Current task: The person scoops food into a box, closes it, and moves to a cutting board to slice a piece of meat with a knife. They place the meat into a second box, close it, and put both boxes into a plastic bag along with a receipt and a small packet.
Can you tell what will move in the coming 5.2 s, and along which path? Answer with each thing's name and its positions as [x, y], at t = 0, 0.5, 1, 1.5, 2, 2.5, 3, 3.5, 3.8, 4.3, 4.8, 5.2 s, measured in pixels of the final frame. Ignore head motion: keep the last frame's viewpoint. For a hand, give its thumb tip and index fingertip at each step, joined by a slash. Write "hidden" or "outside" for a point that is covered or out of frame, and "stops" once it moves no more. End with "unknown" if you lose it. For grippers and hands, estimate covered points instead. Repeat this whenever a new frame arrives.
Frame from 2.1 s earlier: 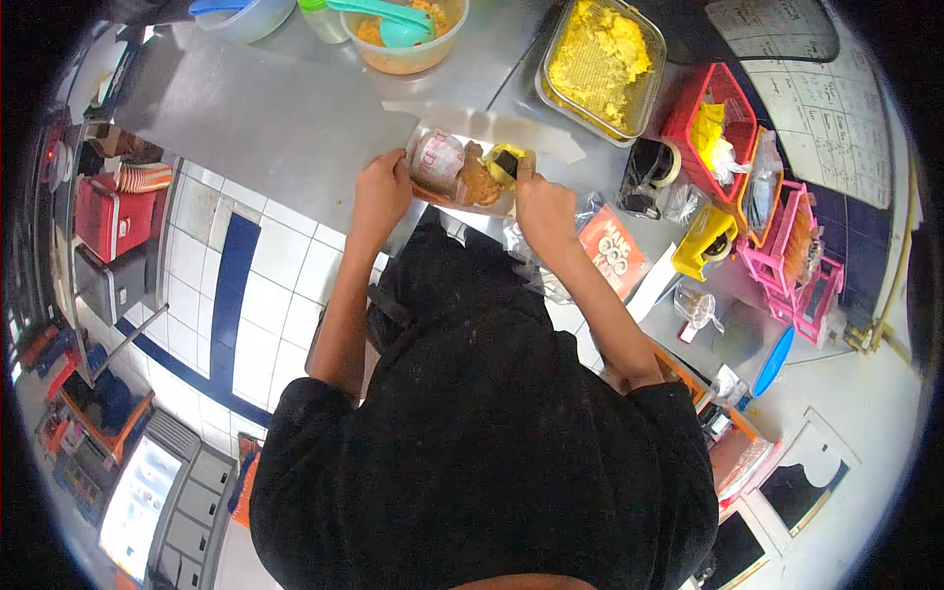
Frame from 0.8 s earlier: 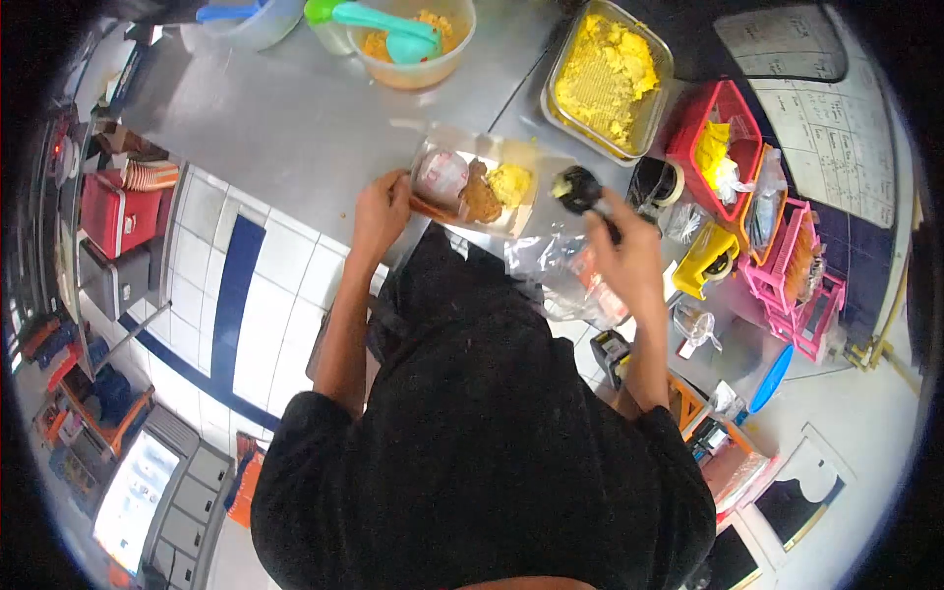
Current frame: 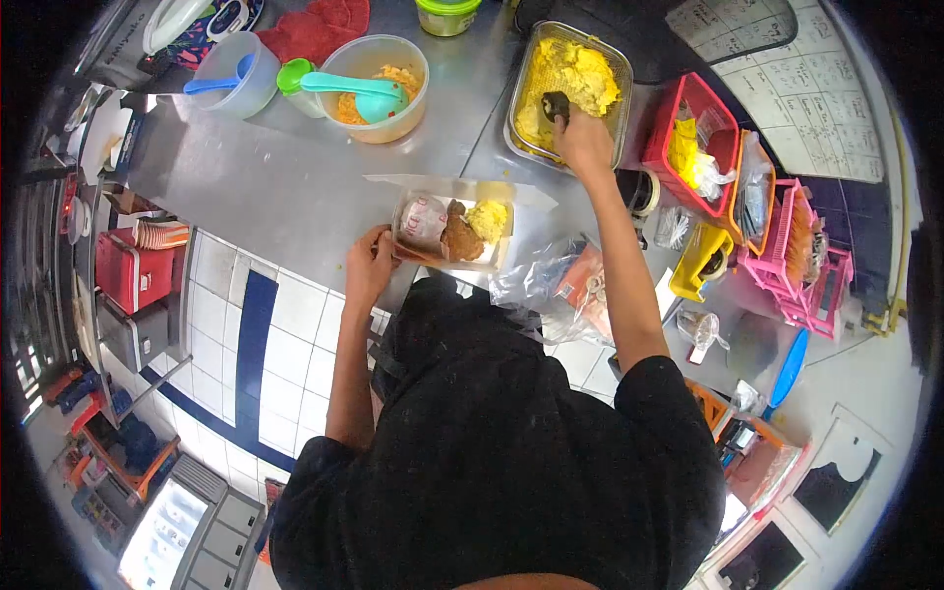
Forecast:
black serving scoop: [558, 111] [541, 120] [592, 140] [502, 218] [586, 137] [549, 118] stops
left hand: [387, 231]/[394, 229] [389, 231]/[395, 230] [390, 229]/[396, 230] [388, 231]/[396, 230] [414, 253]/[412, 238] [402, 191]/[390, 171] [403, 187]/[411, 174] [410, 158]/[416, 155] [411, 211]/[421, 193] [401, 220]/[396, 200] [408, 217]/[406, 207] [403, 226]/[399, 203]
right hand: [556, 120]/[567, 121] [545, 130]/[552, 129] [605, 146]/[618, 164] [513, 248]/[523, 212] [591, 161]/[611, 134] [536, 211]/[558, 186] [524, 181]/[532, 161] [507, 163]/[502, 160] [508, 214]/[507, 209] [511, 248]/[519, 213] [522, 210]/[513, 211] [503, 226]/[510, 203]

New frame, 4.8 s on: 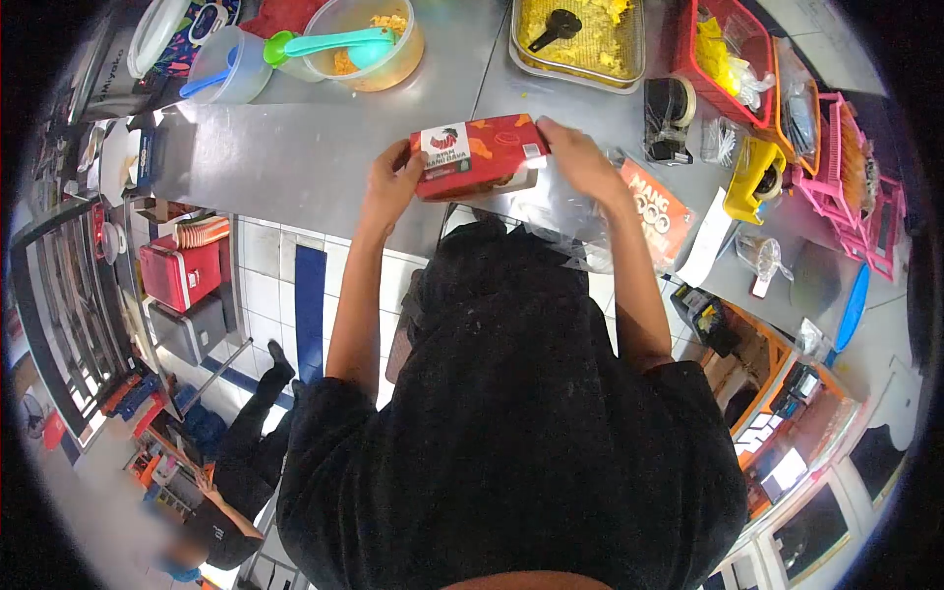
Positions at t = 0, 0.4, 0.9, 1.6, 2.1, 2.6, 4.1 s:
left hand: [421, 153]/[420, 144] [421, 165]/[414, 144] [409, 150]/[414, 156] [419, 153]/[421, 152] [417, 158]/[420, 154] [436, 172]/[422, 133] [478, 188]/[510, 152]
right hand: [543, 127]/[536, 131] [526, 147]/[532, 123] [537, 125]/[535, 144] [533, 133]/[532, 136] [526, 122]/[519, 131] [536, 151]/[547, 133] [549, 183]/[545, 156]

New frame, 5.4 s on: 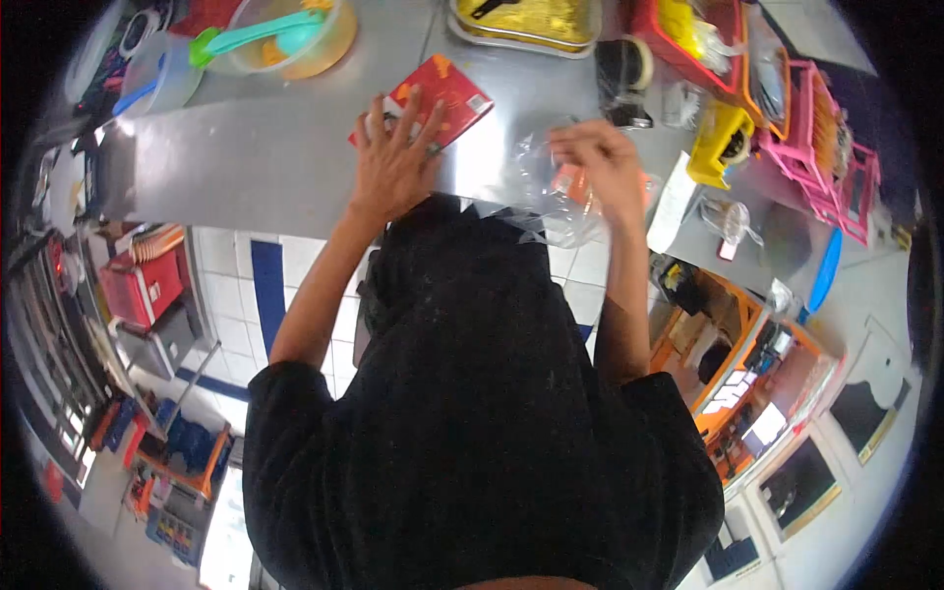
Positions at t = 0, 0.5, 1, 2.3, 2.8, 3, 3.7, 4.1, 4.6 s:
left hand: [436, 153]/[443, 102] [435, 155]/[434, 102] [436, 157]/[430, 103] [138, 339]/[138, 340] [101, 367]/[100, 373] [98, 366]/[97, 374] [86, 377]/[86, 376] [95, 387]/[92, 388] [118, 377]/[115, 373]
right hand: [568, 133]/[561, 134] [447, 143]/[447, 152] [462, 151]/[445, 140] [136, 305]/[138, 300] [92, 345]/[97, 345] [94, 346]/[98, 346] [85, 349]/[91, 353] [70, 364]/[79, 356] [105, 391]/[96, 380]

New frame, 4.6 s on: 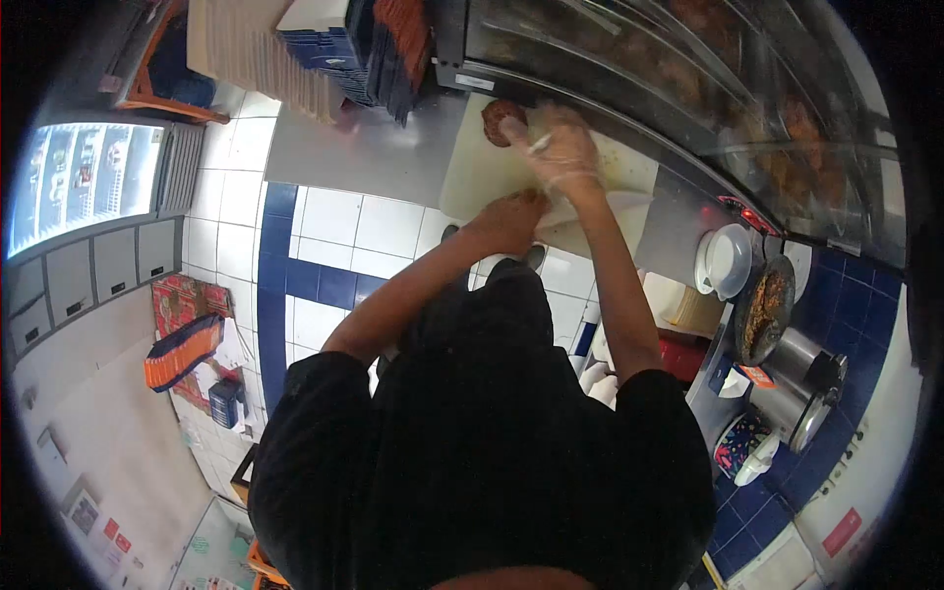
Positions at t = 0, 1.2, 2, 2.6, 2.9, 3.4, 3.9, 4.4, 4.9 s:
white-handled kitchen knife: [575, 211] [420, 206] [446, 191] [472, 178] [473, 177] [477, 175] [484, 184] [464, 167] [465, 164]
round brown meat patty: [503, 122] [506, 157] [498, 162] stops
left hand: [529, 229]/[533, 207] [399, 274]/[398, 275] [411, 257]/[408, 250] [443, 210]/[426, 200] [442, 209]/[426, 200] [444, 210]/[429, 200] [454, 219]/[437, 208] [435, 203]/[417, 193] [428, 201]/[417, 187]
right hand: [511, 134]/[548, 105] [496, 161]/[530, 148] [510, 165]/[538, 135] [537, 162]/[524, 129] [533, 161]/[523, 128] [535, 164]/[525, 126] [542, 182]/[534, 145] [536, 153]/[524, 115] [524, 156]/[516, 124]

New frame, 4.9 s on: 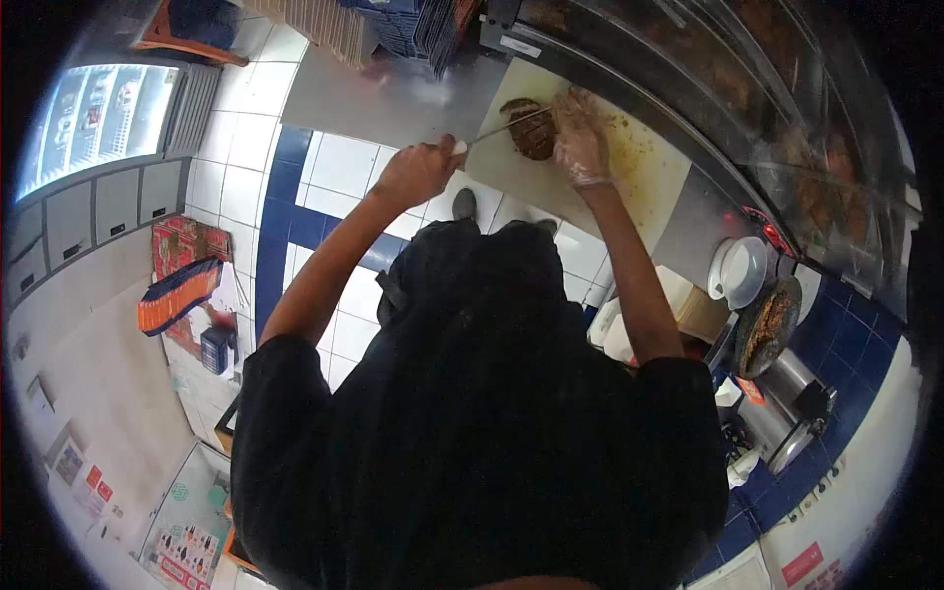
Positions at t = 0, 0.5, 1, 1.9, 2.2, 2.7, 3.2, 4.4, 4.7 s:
white-handled kitchen knife: [499, 128] [458, 174] [509, 219] [589, 245] [688, 356] [717, 438] [726, 437] [690, 251] [631, 182]
round brown meat patty: [529, 128] [529, 132] [531, 129] [596, 172] [710, 316] [730, 413] [741, 395] hidden hidden
left hand: [454, 161]/[445, 145] [432, 237]/[432, 241] [503, 265]/[515, 271] [547, 277]/[551, 298] [634, 340]/[617, 351] [698, 420]/[683, 426] [710, 423]/[699, 433] [609, 263]/[613, 246] [551, 195]/[553, 170]
right hand: [560, 130]/[557, 96] [527, 111]/[526, 94] [532, 119]/[519, 101] [597, 202]/[612, 149] [697, 337]/[733, 322] [719, 420]/[738, 413] [733, 405]/[746, 389] [701, 288]/[667, 274] [657, 189]/[632, 170]

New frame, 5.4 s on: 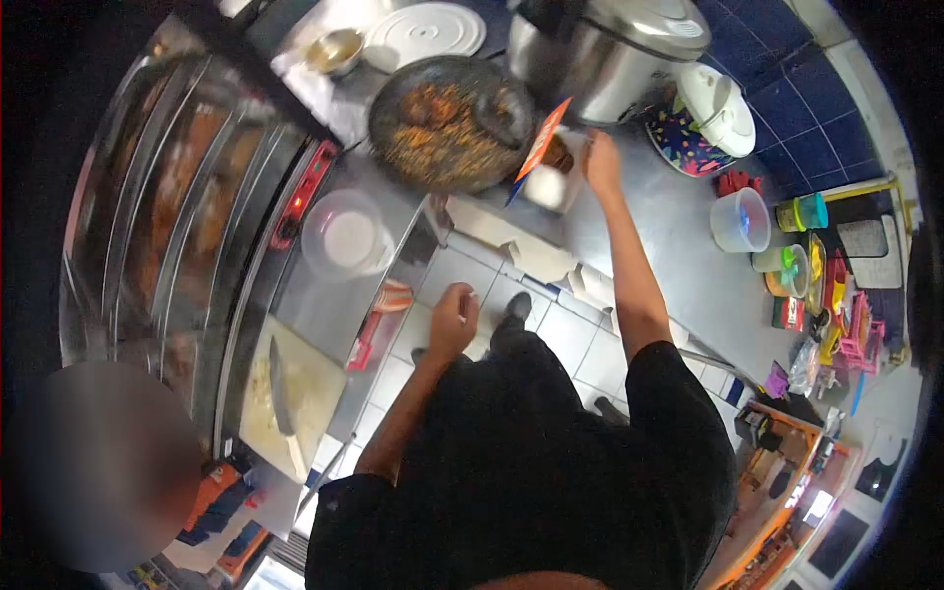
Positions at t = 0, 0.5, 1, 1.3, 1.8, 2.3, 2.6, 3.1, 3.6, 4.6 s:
round brown meat patty: [556, 152] [607, 202] [705, 295] [743, 335] [782, 356] [801, 358] [801, 358] [800, 358] [800, 358] [795, 366]
orange Mang Katsu meal box: [549, 165] [586, 198] [697, 278] [739, 324] [781, 350] [808, 355] [799, 353] [791, 343] [801, 351] [800, 356]
left hand: [474, 298]/[469, 288] [547, 201]/[546, 206] [678, 260]/[666, 266] [727, 307]/[715, 310] [771, 344]/[763, 346] [805, 338]/[812, 328] [799, 331]/[798, 323] [789, 321]/[783, 307] [804, 332]/[801, 328] [799, 343]/[804, 339]
right hand: [589, 140]/[590, 130] [631, 216]/[630, 212] [720, 311]/[710, 313] [752, 354]/[746, 351] [790, 372]/[789, 368] [817, 358]/[823, 351] [815, 349]/[813, 344] [814, 339]/[809, 338] [815, 348]/[814, 345] [811, 357]/[802, 358]

